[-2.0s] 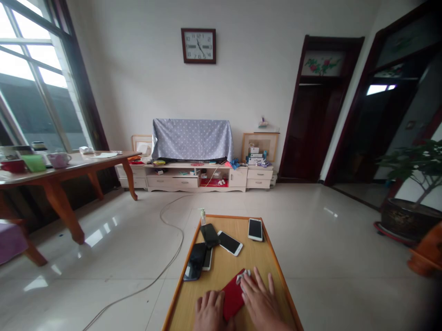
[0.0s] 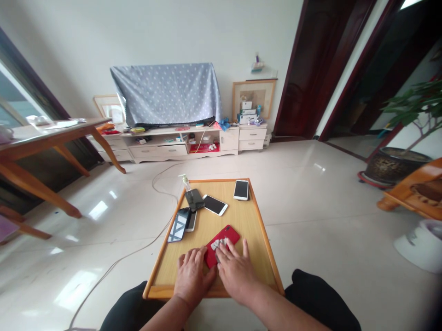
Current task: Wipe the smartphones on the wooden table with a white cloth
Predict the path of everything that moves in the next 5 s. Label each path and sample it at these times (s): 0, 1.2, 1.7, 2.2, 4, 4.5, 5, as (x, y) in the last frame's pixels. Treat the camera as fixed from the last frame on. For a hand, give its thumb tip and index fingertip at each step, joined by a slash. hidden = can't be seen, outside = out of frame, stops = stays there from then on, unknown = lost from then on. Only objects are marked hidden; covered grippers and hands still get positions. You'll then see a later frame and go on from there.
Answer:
red smartphone: (220, 246) (215, 250) (217, 248) (221, 246) hidden hidden (219, 307)
small white cloth: (219, 244) (224, 228) (212, 239) (207, 254) (239, 248) (238, 255) (236, 270)
right hand: (222, 258)/(218, 243) (221, 243)/(219, 231) (212, 255)/(208, 241) (207, 266)/(202, 253) (240, 241)/(242, 246) unknown

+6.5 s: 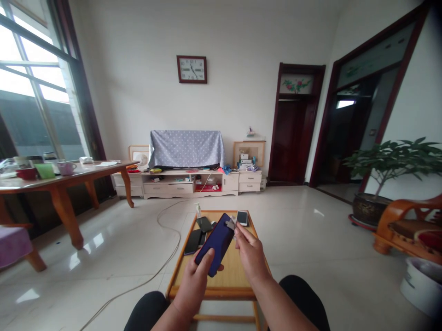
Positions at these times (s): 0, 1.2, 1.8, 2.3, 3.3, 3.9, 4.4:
red smartphone: (216, 245) (222, 246) (211, 257) (212, 259) (215, 251) (222, 247) (221, 248)
small white cloth: (231, 223) (208, 241) (220, 236) (221, 230) (217, 245) (209, 249) (215, 251)
left hand: (215, 252)/(217, 250) (200, 244)/(213, 236) (199, 250)/(207, 238) (199, 251)/(207, 239) (198, 249)/(207, 237) (204, 251)/(211, 238) (208, 248)/(208, 235)
right hand: (238, 230)/(236, 223) (211, 272)/(207, 246) (216, 256)/(217, 230) (216, 252)/(217, 228) (213, 274)/(216, 242) (212, 269)/(213, 241) unknown

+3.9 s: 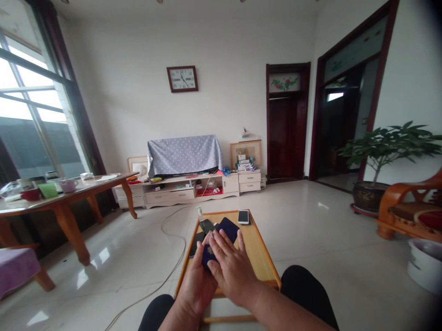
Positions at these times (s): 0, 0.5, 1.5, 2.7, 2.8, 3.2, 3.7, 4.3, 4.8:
red smartphone: (221, 240) (220, 241) (212, 255) (200, 246) (201, 245) (218, 253) (209, 245) (208, 242) (213, 241)
small white cloth: (209, 242) (214, 244) (225, 247) (220, 265) (222, 257) (236, 231) (229, 253) (222, 259) (208, 280)
left hand: (205, 244)/(211, 233) (208, 242)/(208, 231) (208, 238)/(209, 232) (192, 233)/(193, 232) (194, 235)/(196, 231) (199, 241)/(207, 241) (195, 238)/(194, 241) (190, 241)/(191, 243) (195, 243)/(197, 245)

